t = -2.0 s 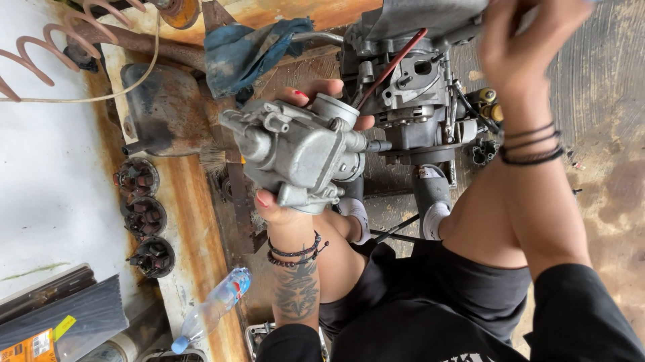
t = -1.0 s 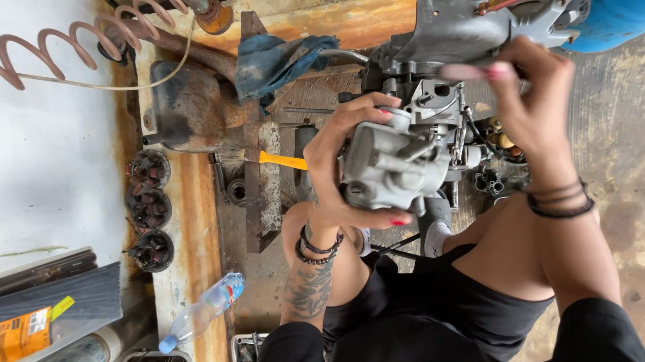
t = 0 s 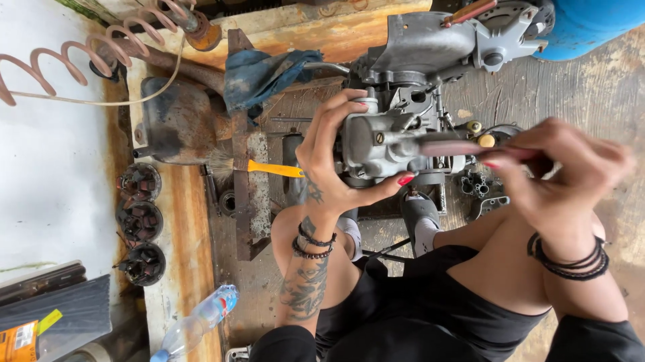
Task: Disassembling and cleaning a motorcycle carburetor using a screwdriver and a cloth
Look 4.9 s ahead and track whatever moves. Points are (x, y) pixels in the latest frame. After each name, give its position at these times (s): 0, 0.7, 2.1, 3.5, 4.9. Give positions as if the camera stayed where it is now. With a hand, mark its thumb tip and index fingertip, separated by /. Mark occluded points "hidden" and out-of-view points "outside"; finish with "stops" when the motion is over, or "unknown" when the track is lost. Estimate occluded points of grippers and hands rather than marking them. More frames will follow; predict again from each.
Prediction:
grey metal carburetor: (379, 144) (395, 151) (381, 134) (394, 133) (402, 133)
red-handled wire brush: (479, 150) (531, 110) (469, 147) (494, 137) (484, 148)
left hand: (400, 176)/(362, 108) (410, 187)/(381, 115) (418, 149)/(357, 103) (432, 147)/(375, 101) (437, 157)/(380, 102)
right hand: (485, 154)/(502, 151) (526, 115)/(540, 118) (466, 167)/(488, 177) (480, 147)/(479, 151) (463, 160)/(469, 160)

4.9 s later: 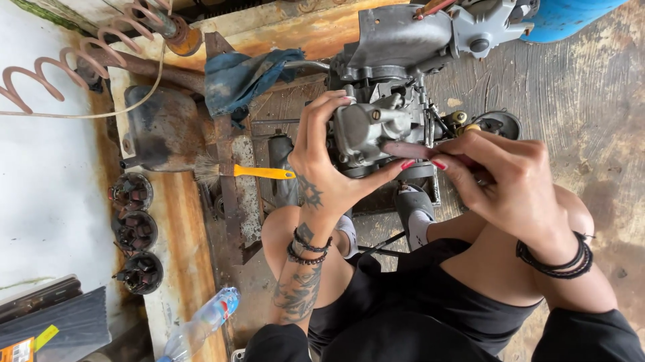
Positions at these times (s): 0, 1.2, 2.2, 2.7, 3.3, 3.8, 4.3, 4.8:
grey metal carburetor: (371, 135) (390, 157) (365, 143) (383, 138) (386, 143) (391, 170) (390, 153) (394, 171)
red-handled wire brush: (431, 154) (475, 136) (428, 165) (470, 142) (471, 141) (495, 168) (471, 143) (505, 150)
left hand: (408, 157)/(346, 104) (413, 194)/(379, 122) (400, 159)/(344, 112) (414, 154)/(369, 107) (417, 163)/(367, 110) (419, 204)/(377, 132) (415, 185)/(367, 115) (409, 211)/(389, 129)
right hand: (437, 157)/(443, 157) (468, 142)/(491, 136) (423, 168)/(445, 177) (456, 137)/(484, 145) (464, 145)/(488, 144) (498, 171)/(499, 169) (465, 151)/(494, 159) (517, 146)/(500, 159)

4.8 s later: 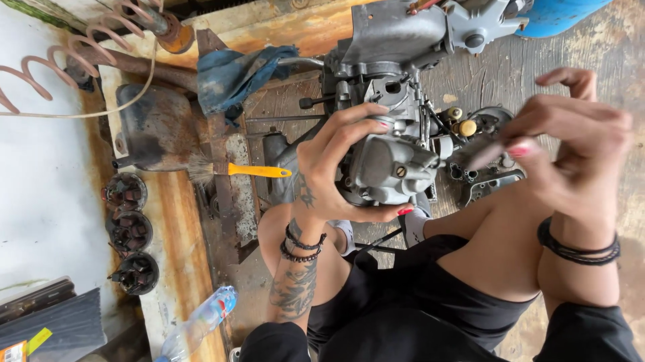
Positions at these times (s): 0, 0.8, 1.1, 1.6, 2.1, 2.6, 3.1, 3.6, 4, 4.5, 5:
grey metal carburetor: (389, 169) (404, 181) (409, 187) (399, 183) (377, 164) (356, 171) (346, 164) (349, 162) (353, 161) stops
red-handled wire brush: (501, 147) (490, 181) (499, 162) (493, 175) (471, 74) (548, 75) (524, 136) (542, 142) (546, 147) stops
long screwdriver with red and amber handle: (424, 5) hidden hidden hidden (424, 5) (457, 68) (519, 186) (521, 199) (522, 209) (516, 208) (517, 209)
left hand: (405, 209)/(384, 127) (412, 221)/(410, 143) (421, 233)/(415, 154) (413, 224)/(403, 145) (391, 201)/(367, 123) (391, 209)/(329, 139) (389, 192)/(312, 136) (388, 188)/(315, 137) (392, 186)/(319, 135) stops
right hand: (513, 142)/(496, 156) (491, 180)/(513, 171) (513, 153)/(518, 152) (512, 161)/(519, 159) (444, 1)/(471, 3) (627, 84)/(577, 83) (610, 228)/(559, 205) (606, 271)/(561, 210) (604, 290)/(554, 226) (605, 295)/(554, 225) (606, 294)/(549, 232)

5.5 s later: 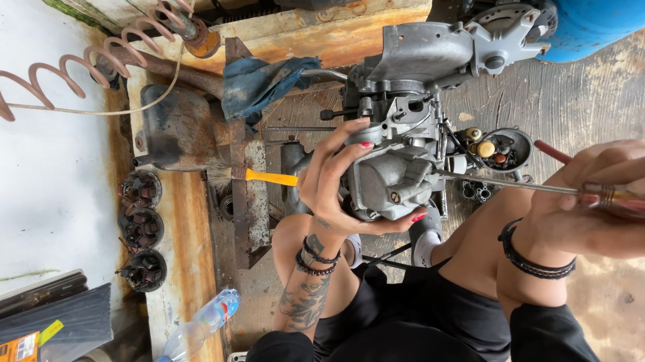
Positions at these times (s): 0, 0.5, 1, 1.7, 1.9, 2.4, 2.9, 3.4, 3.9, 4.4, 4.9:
grey metal carburetor: (391, 177) (409, 190) (426, 200) (418, 199) (416, 200) (415, 201) (405, 188) (399, 188) (386, 173) (382, 178) (382, 177)
red-handled wire brush: (554, 153) (574, 145) (551, 144) (593, 157) (577, 154) (575, 162) (593, 174) (589, 184) (630, 184) (611, 284) (600, 190)
long screwdriver with red and amber handle: (569, 191) (568, 195) (570, 166) (588, 213) (579, 210) (567, 229) (540, 237) (542, 250) (570, 243) (524, 240) (549, 257)
left hand: (421, 214)/(367, 146) (426, 230)/(402, 154) (436, 240)/(425, 163) (432, 235)/(413, 159) (430, 240)/(412, 161) (433, 234)/(410, 160) (427, 226)/(396, 148) (425, 225)/(382, 150) (413, 209)/(364, 137) (414, 206)/(360, 148) (415, 202)/(359, 145)
right hand: outside/(598, 212) (635, 183)/(606, 190) outside/(630, 108) outside/(637, 217) outside/(611, 217) (582, 196)/(593, 207) (556, 265)/(545, 247) (643, 341)/(555, 274) outside/(578, 257) (600, 324)/(532, 253) (636, 340)/(543, 268)

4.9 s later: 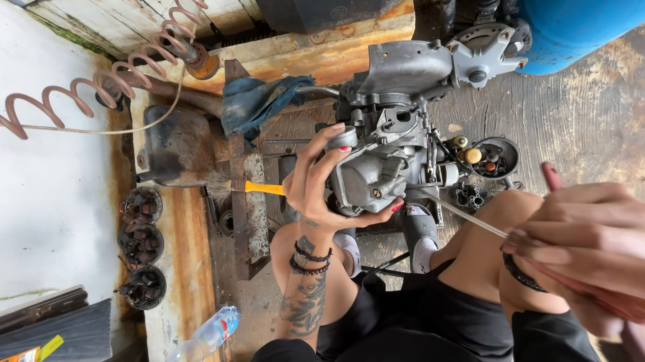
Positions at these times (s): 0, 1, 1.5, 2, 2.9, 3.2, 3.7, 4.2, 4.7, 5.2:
grey metal carburetor: (367, 179) (369, 180) (370, 200) (368, 206) (375, 209) (371, 203) (363, 196) (371, 207) (361, 206) (362, 206)
red-handled wire brush: (553, 179) (550, 178) (508, 181) (499, 181) (526, 186) (524, 179) (528, 184) (529, 185) (520, 194) (527, 194)
long screwdriver with red and amber handle: (516, 241) (505, 234) (514, 232) (503, 238) (505, 262) (502, 249) (508, 254) (517, 259) (512, 268) (514, 271)
left hand: (399, 202)/(345, 149) (400, 201)/(347, 148) (391, 241)/(347, 171) (376, 258)/(352, 172) (379, 251)/(374, 170) (375, 242)/(369, 165) (367, 237)/(355, 160) (387, 248)/(359, 171) (375, 252)/(341, 174) (376, 250)/(343, 174)
right hand: (590, 308)/(514, 253) (520, 244)/(508, 246) (625, 276)/(543, 246) (548, 253)/(531, 252) (525, 272)/(510, 270) (535, 264)/(514, 263) (538, 283)/(508, 264) (539, 280)/(526, 276) (493, 269)/(509, 272) (500, 273)/(506, 269)

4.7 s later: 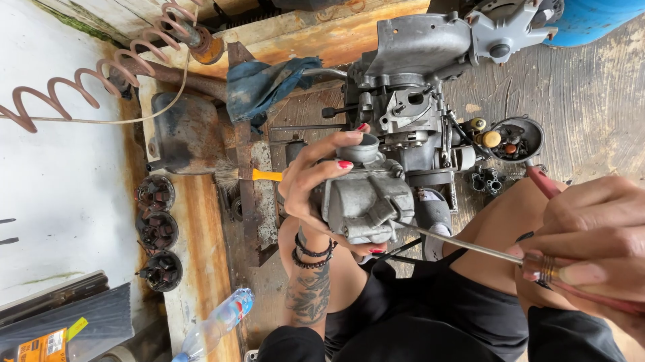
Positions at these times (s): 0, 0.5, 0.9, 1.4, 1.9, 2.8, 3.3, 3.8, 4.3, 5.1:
grey metal carburetor: (367, 199) (368, 199) (368, 196) (365, 193) (369, 192) (370, 191) (369, 182) (354, 165) (358, 163) (362, 178)
red-handled wire brush: (545, 184) (553, 184) (553, 184) (562, 189) (567, 189) (557, 193) (560, 178) (546, 147) (522, 161) (503, 167)
long screwdriver with red and amber handle: (532, 265) (534, 267) (527, 269) (517, 274) (514, 275) (506, 274) (511, 242) (494, 136) (504, 199) (510, 211)
left hand: (382, 247)/(346, 166) (383, 245)/(348, 165) (387, 242)/(347, 165) (386, 238)/(347, 157) (387, 240)/(348, 157) (390, 236)/(348, 156) (390, 234)/(350, 146) (385, 203)/(324, 140) (392, 197)/(328, 135) (384, 230)/(336, 148)
right hand: (511, 266)/(529, 269) (518, 270)/(525, 265) (521, 287)/(524, 268) (538, 295)/(526, 283) (541, 296)/(537, 293) (532, 303)/(521, 291) (560, 246)/(551, 264) (568, 107)/(525, 117) (613, 252)/(580, 213) (611, 267)/(541, 223)

